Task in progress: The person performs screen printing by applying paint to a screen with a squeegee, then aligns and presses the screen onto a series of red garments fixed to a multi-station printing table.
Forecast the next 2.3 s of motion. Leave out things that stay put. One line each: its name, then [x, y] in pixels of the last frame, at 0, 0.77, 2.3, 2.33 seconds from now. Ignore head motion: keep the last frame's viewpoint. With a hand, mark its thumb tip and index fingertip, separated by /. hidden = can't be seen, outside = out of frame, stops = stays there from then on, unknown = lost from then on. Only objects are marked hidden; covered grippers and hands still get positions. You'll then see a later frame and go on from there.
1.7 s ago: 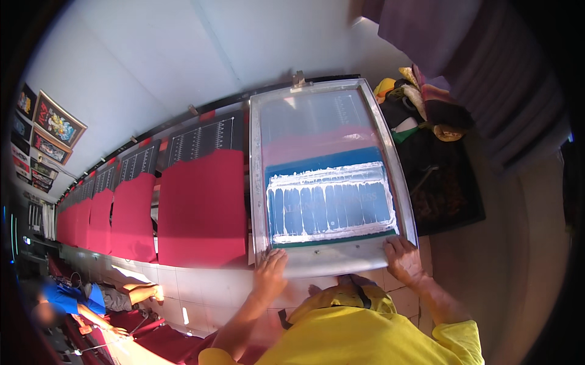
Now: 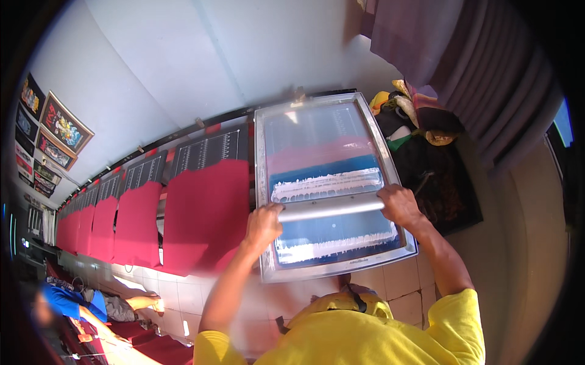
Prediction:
aluminum screen printing frame: [327, 178] [322, 181] [212, 201] [210, 200]
long metal-handled squeegee: [330, 207] [228, 274] stops
left hand: [273, 218]/[282, 208] [290, 270]/[280, 249] [170, 256]/[172, 255] [169, 255]/[172, 254]
right hand: [386, 205]/[384, 199] [398, 239]/[405, 224] [299, 240]/[304, 244] [296, 239]/[301, 243]

